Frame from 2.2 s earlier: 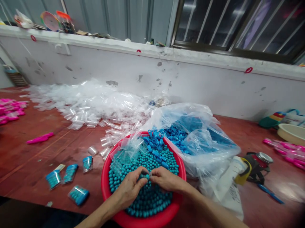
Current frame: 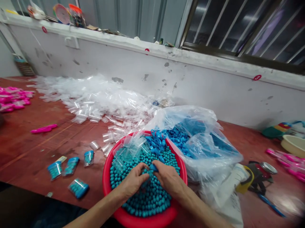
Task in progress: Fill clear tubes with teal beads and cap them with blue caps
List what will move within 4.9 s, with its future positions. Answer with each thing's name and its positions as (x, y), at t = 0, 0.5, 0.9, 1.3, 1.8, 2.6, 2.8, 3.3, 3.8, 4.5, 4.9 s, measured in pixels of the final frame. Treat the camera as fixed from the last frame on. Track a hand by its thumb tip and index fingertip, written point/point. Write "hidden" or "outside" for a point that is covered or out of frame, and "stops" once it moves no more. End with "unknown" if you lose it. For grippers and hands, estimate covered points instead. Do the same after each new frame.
clear bead tube: (145, 178) (147, 177) (145, 175) (146, 175) (147, 176) (145, 175) (145, 176) (83, 161) (70, 164) stops
blue cap: (153, 168) (149, 168) (148, 167) (149, 168) (149, 169) (146, 167) (144, 168) (89, 155) (78, 159) stops
clear bead tube: hidden hidden hidden hidden hidden hidden hidden hidden (137, 179) (152, 194) (152, 187)
left hand: (152, 174)/(150, 171) (152, 173)/(151, 165) (152, 169)/(150, 162) (153, 173)/(151, 163) (153, 173)/(152, 166) (152, 170)/(152, 167) (152, 169)/(152, 169) (88, 158)/(89, 150) (132, 179)/(139, 175) (140, 194)/(152, 192) (149, 188)/(149, 188)
right hand: (157, 174)/(152, 167) (154, 170)/(149, 169) (153, 168)/(147, 167) (154, 168)/(148, 167) (157, 172)/(153, 164) (140, 188)/(145, 163) (140, 189)/(143, 164) (122, 176)/(120, 162) (141, 184)/(140, 182) (157, 203)/(150, 195) (164, 175)/(161, 172)

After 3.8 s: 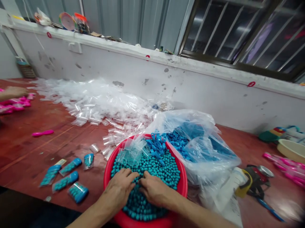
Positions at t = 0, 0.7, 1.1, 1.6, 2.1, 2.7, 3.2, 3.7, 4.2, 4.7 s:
clear bead tube: (137, 182) (152, 197) (152, 190) (152, 178) (153, 181) (153, 186) (147, 179) (149, 179) (147, 182) (148, 179)
blue cap: hidden hidden hidden hidden hidden hidden (156, 162) (151, 170) (149, 174) (151, 171)
left hand: (133, 182)/(140, 178) (141, 197)/(153, 196) (149, 191)/(150, 192) (155, 180)/(155, 182) (156, 176)/(156, 180) (157, 181)/(153, 182) (152, 172)/(150, 174) (154, 175)/(152, 170) (153, 175)/(152, 173) (152, 175)/(151, 166)
right hand: (141, 188)/(141, 186) (158, 206)/(150, 199) (164, 178)/(162, 176) (160, 173)/(158, 172) (161, 168)/(157, 165) (156, 173)/(157, 177) (161, 167)/(157, 163) (155, 173)/(149, 173) (155, 180)/(149, 184) (149, 181)/(147, 165)

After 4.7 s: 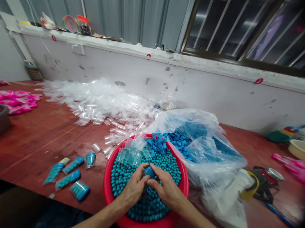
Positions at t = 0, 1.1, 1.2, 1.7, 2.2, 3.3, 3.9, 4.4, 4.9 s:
clear bead tube: (148, 180) (88, 162) (90, 158) stops
blue cap: (150, 172) (93, 155) (94, 153) stops
clear bead tube: hidden hidden hidden hidden (149, 169) (149, 178) (144, 180) (144, 177) (142, 178)
blue cap: hidden hidden hidden hidden hidden hidden hidden (162, 162) (158, 167)
left hand: (151, 175)/(151, 166) (92, 159)/(91, 148) (105, 164)/(108, 154) (126, 178)/(136, 172) (143, 171)/(146, 172) (155, 174)/(151, 175) (152, 174)/(148, 176) (150, 171)/(148, 171) (149, 170)/(146, 170)
right hand: (148, 181)/(147, 165) (136, 168)/(136, 154) (136, 167)/(135, 159) (165, 167)/(159, 162) (161, 172)/(158, 164) (154, 180)/(151, 171) (156, 159)/(155, 153) (163, 164)/(160, 160) (162, 172)/(161, 167)

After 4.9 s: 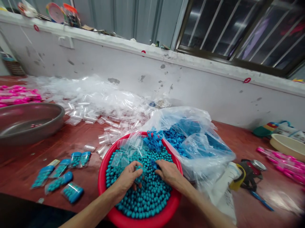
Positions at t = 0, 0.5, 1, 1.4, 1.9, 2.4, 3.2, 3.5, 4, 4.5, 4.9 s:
clear bead tube: (138, 175) (139, 175) (143, 177) (142, 175) (142, 175) (144, 175) (102, 163) (85, 160) stops
blue cap: (154, 165) (155, 165) (147, 167) (145, 167) (145, 168) (144, 166) (107, 157) (88, 154) stops
clear bead tube: hidden hidden hidden hidden hidden hidden hidden hidden (127, 164) (133, 159) (138, 164)
left hand: (145, 168)/(142, 167) (146, 169)/(144, 168) (148, 172)/(147, 169) (147, 169)/(146, 161) (147, 168)/(147, 163) (147, 170)/(149, 160) (105, 159)/(105, 150) (88, 158)/(89, 148) (121, 167)/(127, 160) (126, 159)/(129, 155) (134, 184)/(138, 182)
right hand: (158, 169)/(157, 165) (158, 168)/(157, 169) (151, 168)/(143, 170) (149, 172)/(142, 169) (151, 166)/(150, 159) (138, 191)/(144, 157) (149, 157)/(147, 151) (129, 169)/(129, 160) (131, 166)/(129, 161) (141, 162)/(137, 158) (158, 172)/(156, 164)

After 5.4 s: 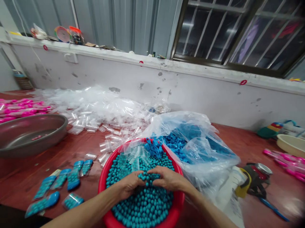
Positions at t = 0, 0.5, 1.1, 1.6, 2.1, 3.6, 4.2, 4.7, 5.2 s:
blue cap: hidden hidden hidden hidden hidden (160, 166) (148, 173) (148, 180) (147, 174)
left hand: (148, 186)/(148, 180) (147, 181)/(147, 175) (146, 180)/(144, 176) (142, 189)/(145, 184) (155, 187)/(152, 181) (149, 178)/(146, 175) (148, 176)/(145, 176) (147, 179)/(145, 179) (148, 176)/(146, 174)
right hand: (155, 183)/(147, 175) (160, 153)/(156, 149) (159, 176)/(157, 173) (148, 188)/(141, 188) (154, 171)/(154, 169) (162, 170)/(158, 164) (155, 173)/(151, 173) (155, 179)/(148, 179) (151, 175)/(147, 175)

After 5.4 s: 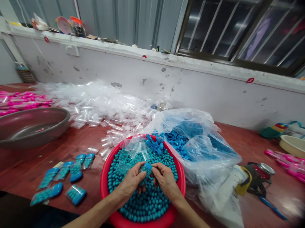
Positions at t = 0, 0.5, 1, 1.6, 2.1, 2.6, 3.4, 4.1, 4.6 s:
clear bead tube: (145, 176) (145, 177) (143, 178) (145, 182) (143, 180) (145, 180) (142, 180) (88, 162) (58, 168)
blue cap: (147, 167) (148, 169) (145, 170) (148, 174) (145, 173) (147, 173) (141, 173) (90, 156) (61, 162)
capped tube of teal beads: (76, 172) (76, 172) (76, 172) (76, 172) (76, 172) (76, 172) (76, 172) (76, 172) (51, 182)
left hand: (149, 170)/(148, 163) (148, 172)/(148, 164) (147, 172)/(147, 165) (149, 175)/(150, 167) (147, 173)/(147, 167) (149, 175)/(148, 164) (147, 175)/(149, 170) (96, 171)/(100, 160) (83, 163)/(85, 159)
right hand: (151, 167)/(147, 168) (154, 174)/(149, 171) (153, 178)/(144, 176) (154, 179)/(151, 184) (151, 178)/(148, 182) (153, 173)/(149, 162) (136, 199)/(141, 166) (124, 178)/(119, 169) (133, 173)/(125, 168)

